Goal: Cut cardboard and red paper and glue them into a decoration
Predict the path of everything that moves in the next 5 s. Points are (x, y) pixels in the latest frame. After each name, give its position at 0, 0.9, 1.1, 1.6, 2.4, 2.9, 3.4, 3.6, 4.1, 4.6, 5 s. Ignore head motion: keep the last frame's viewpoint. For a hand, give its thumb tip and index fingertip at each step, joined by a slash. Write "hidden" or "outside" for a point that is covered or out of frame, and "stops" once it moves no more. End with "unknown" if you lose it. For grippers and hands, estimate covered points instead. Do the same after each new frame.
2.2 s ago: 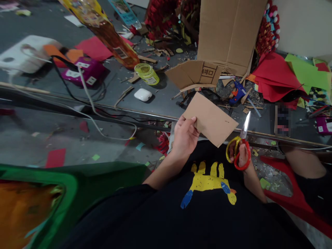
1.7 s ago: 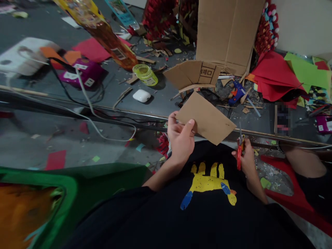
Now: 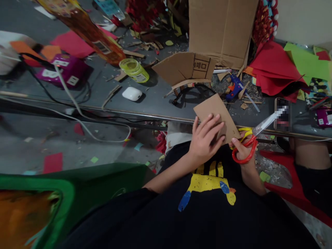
small cardboard rectangle: (217, 118) (213, 119) (212, 119) (215, 124) (209, 124) (211, 129) (202, 105) (213, 82) (230, 87) (257, 101) (265, 112)
red and yellow scissors: (251, 136) (244, 138) (245, 138) (245, 138) (246, 136) (245, 136) (257, 128) (263, 102) (257, 98) (283, 108) (268, 102)
left hand: (221, 136)/(222, 124) (224, 135)/(227, 135) (223, 135)/(225, 135) (204, 131)/(208, 137) (199, 127)/(199, 122) (208, 135)/(206, 134) (194, 108)/(190, 107) (197, 81)/(199, 83) (222, 99)/(216, 96) (249, 114)/(256, 111) (203, 106)/(208, 104)
right hand: (232, 138)/(241, 137) (225, 141)/(233, 140) (224, 141)/(233, 139) (227, 139)/(236, 138) (228, 138)/(235, 136) (229, 136)/(234, 135) (240, 126)/(246, 127) (250, 101)/(247, 107) (258, 95)/(249, 102) (274, 108)/(275, 109) (262, 109)/(267, 104)

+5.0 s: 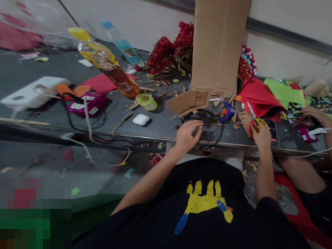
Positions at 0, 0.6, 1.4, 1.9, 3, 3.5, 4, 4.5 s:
red and yellow scissors: (255, 122) (247, 112) (252, 116) stops
headband with curved cardboard: (189, 102) (189, 102) (189, 102) (189, 102) (201, 112) (201, 111) (197, 104) (195, 91)
left hand: (201, 128)/(205, 126) (218, 124)/(216, 123) (226, 121)/(222, 118) (196, 108)/(198, 114) (209, 121)/(211, 123) (207, 120)/(210, 122) (201, 116)/(202, 118) (186, 110)/(187, 112)
right hand: (252, 127)/(256, 123) (245, 115)/(247, 113) (235, 117)/(234, 114) (235, 119)/(233, 115) stops

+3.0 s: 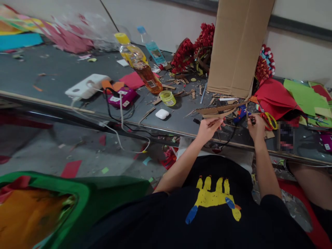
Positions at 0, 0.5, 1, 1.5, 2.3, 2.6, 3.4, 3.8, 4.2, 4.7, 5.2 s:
red and yellow scissors: (267, 118) (267, 118) (267, 118) (267, 118) (267, 118) (265, 117) (276, 109) (258, 118) (254, 118) (253, 120) (250, 117)
headband with curved cardboard: (217, 111) (216, 109) (213, 103) (212, 90) (211, 71) (211, 92) (212, 96) (221, 96) (223, 102) stops
left hand: (224, 120)/(225, 122) (222, 118)/(223, 121) (215, 114)/(216, 117) (203, 108)/(203, 109) (209, 83)/(209, 81) (211, 106)/(210, 105) (206, 97)/(207, 91) (213, 92)/(211, 85) (217, 97)/(216, 92) stops
right hand: (250, 120)/(248, 117) (249, 120)/(249, 117) (249, 120)/(249, 117) (249, 120)/(248, 118) (255, 117)/(255, 116) (263, 120)/(265, 118) (269, 117)/(276, 110) (250, 125)/(260, 117) (249, 123)/(258, 118) (244, 124)/(255, 118) (249, 119)/(255, 116)

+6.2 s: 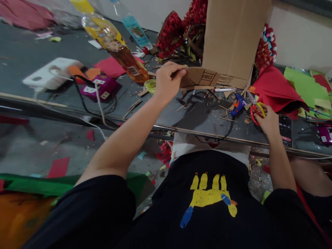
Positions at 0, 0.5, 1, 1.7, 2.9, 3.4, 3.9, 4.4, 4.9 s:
red and yellow scissors: (256, 109) (262, 97) stops
headband with curved cardboard: (197, 77) (194, 79) (196, 80) (197, 81) (190, 82) stops
blue hot glue gun: (238, 104) (238, 104) (238, 104) (239, 103) (244, 109) (247, 108) (248, 103) (291, 108) (299, 119)
left hand: (189, 69)/(186, 68) (187, 73)/(184, 69) (188, 77)/(185, 73) (189, 76)/(186, 74) (233, 99)/(229, 105) (225, 101)/(222, 108) (241, 128)/(239, 128) (196, 109)/(198, 108) (263, 121)/(252, 109)
right hand: (254, 114)/(260, 106) (259, 103)/(263, 95) (246, 108)/(247, 103) (239, 113)/(234, 107) (243, 123)/(238, 118) (246, 118)/(249, 114) (246, 117)/(244, 114) (278, 119)/(277, 117) (284, 127)/(284, 122)

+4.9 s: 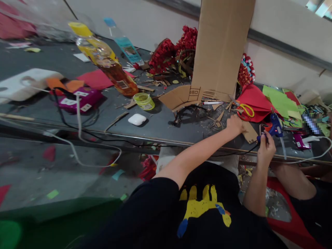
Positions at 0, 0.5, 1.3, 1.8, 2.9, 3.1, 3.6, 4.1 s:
small cardboard rectangle: (248, 131) (236, 133) (214, 112) stops
headband with curved cardboard: (180, 98) (180, 98) (180, 96) (185, 101) (202, 132) (189, 123) (178, 108) (173, 106)
blue hot glue gun: (274, 127) (278, 126) (228, 109) (226, 113) stops
left hand: (248, 130)/(238, 120) (230, 123)/(226, 125) (201, 115)/(202, 110) (170, 106)/(168, 102) (183, 145)/(193, 139) (176, 132)/(181, 127) (172, 117)/(171, 115) (169, 115)/(165, 115)
right hand: (264, 134)/(264, 130) (268, 134)/(267, 129) (227, 119)/(224, 117) (229, 122)/(228, 118) (238, 124)/(226, 127) (246, 112)/(245, 111) (257, 102)/(255, 104) (262, 95)/(261, 96)

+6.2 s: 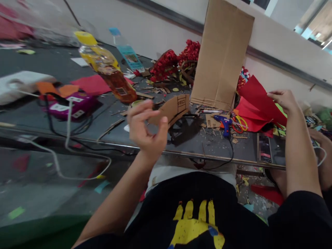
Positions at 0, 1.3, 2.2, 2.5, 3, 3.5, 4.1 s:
red paper sheet: (261, 99) (238, 141) (226, 141) (231, 121) hidden hidden (253, 106)
red paper sheet: hidden (218, 142) (221, 150) (220, 140) (211, 138) (216, 143) (216, 160)
left hand: (167, 119)/(159, 112) (215, 122)/(223, 121) (218, 130)/(222, 126) (213, 127)/(218, 123) (199, 119)/(200, 121) (211, 125)/(208, 127) (222, 132)/(211, 138)
right hand: (266, 96)/(267, 95) (217, 121)/(213, 121) (221, 122)/(217, 121) (238, 105)/(233, 101) unknown

